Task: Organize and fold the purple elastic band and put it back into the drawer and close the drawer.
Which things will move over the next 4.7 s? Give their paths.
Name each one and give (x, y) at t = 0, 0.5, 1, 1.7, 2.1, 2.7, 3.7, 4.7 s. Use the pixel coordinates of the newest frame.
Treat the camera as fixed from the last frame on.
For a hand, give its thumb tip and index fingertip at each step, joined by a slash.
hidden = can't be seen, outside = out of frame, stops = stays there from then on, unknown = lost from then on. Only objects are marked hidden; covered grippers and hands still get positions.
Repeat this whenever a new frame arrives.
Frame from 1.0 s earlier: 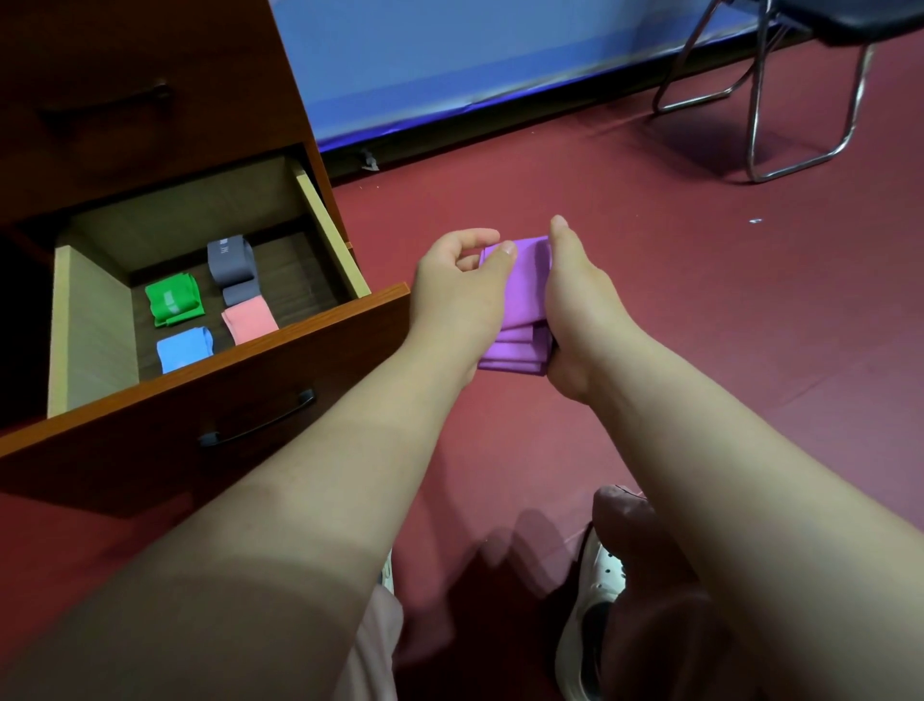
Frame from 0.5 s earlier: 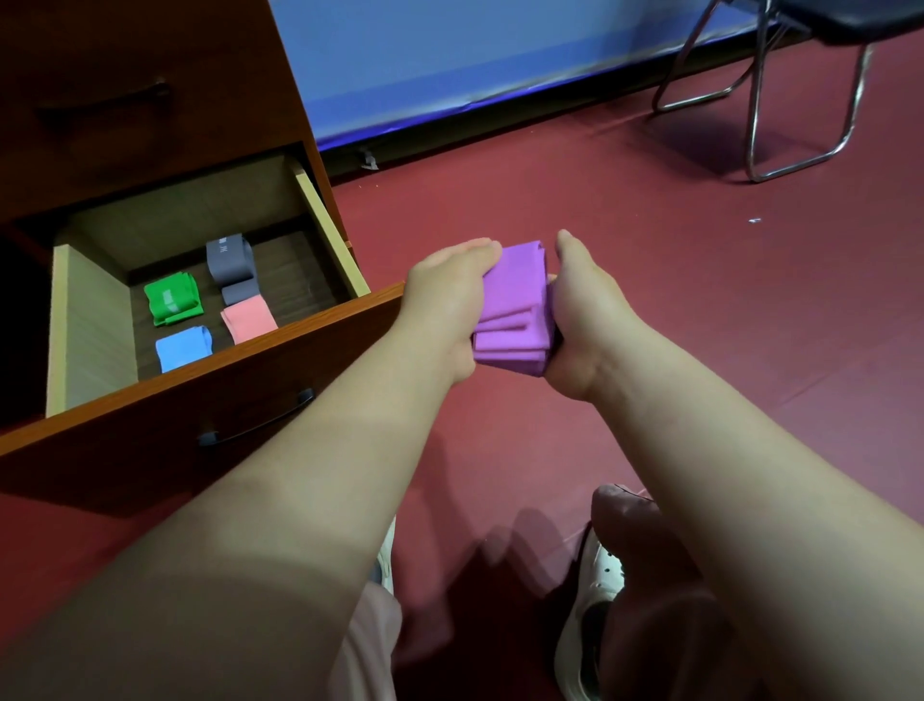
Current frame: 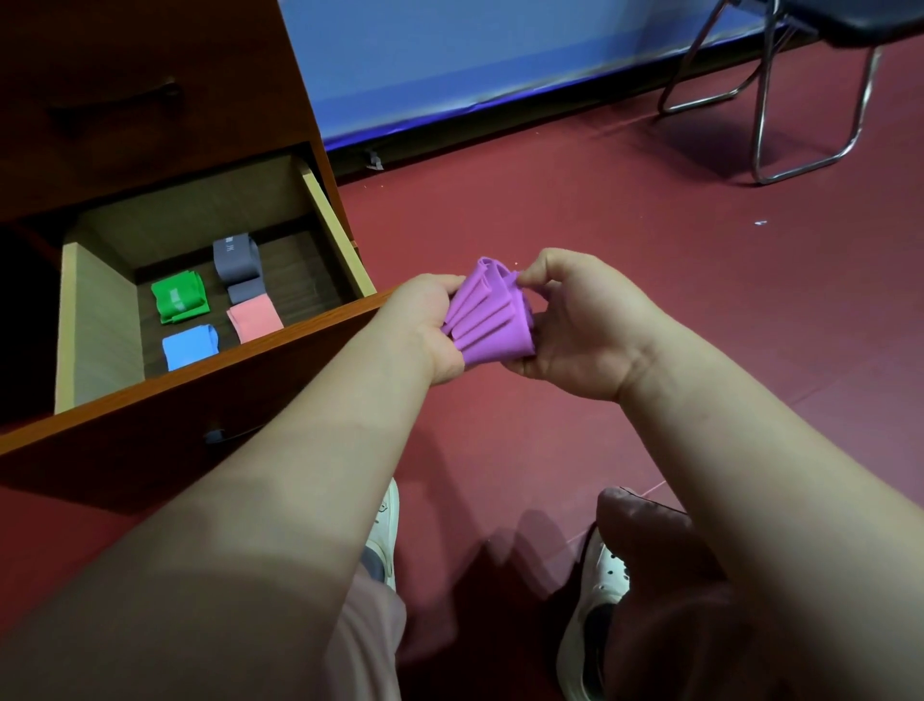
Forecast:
purple elastic band: (488, 314) (485, 304) (477, 302) (483, 306) (493, 309) (500, 311) (501, 293) (415, 294)
left hand: (474, 293)/(496, 297) (468, 286)/(489, 289) (458, 285)/(486, 278) (461, 287)/(481, 287) (470, 280)/(485, 283) (468, 289)/(477, 302) (496, 251)/(501, 276) (394, 260)/(410, 273)
right hand: (518, 289)/(485, 283) (494, 268)/(482, 271) (490, 266)/(478, 282) (517, 296)/(502, 307) (518, 304)/(504, 319) (497, 280)/(504, 318) (512, 280)/(529, 255) (428, 231)/(409, 277)

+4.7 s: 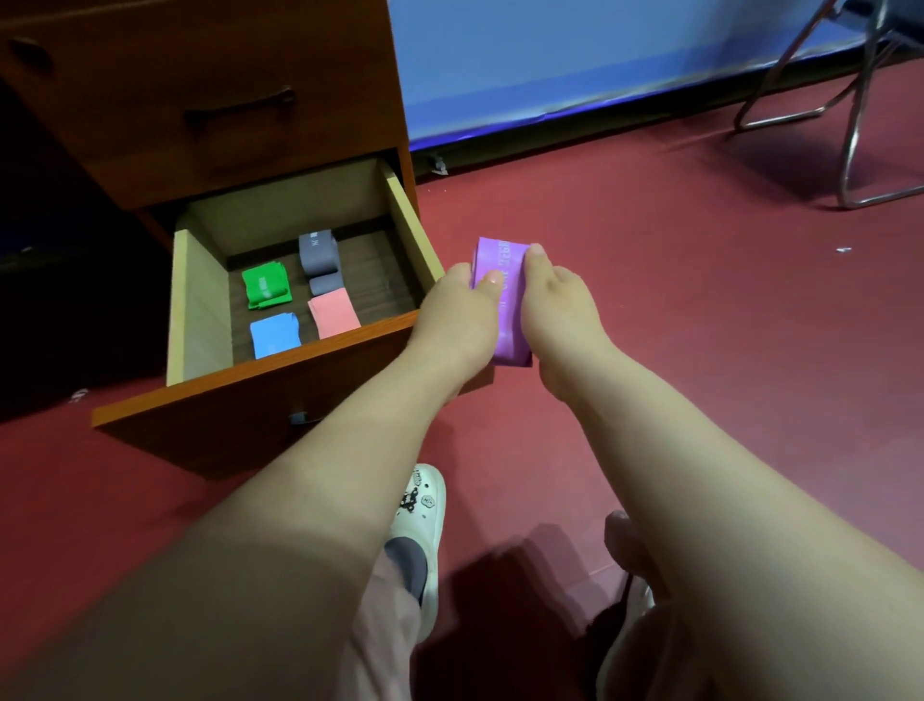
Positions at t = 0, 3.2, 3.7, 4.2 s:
purple elastic band: (505, 301) hidden hidden (380, 311)

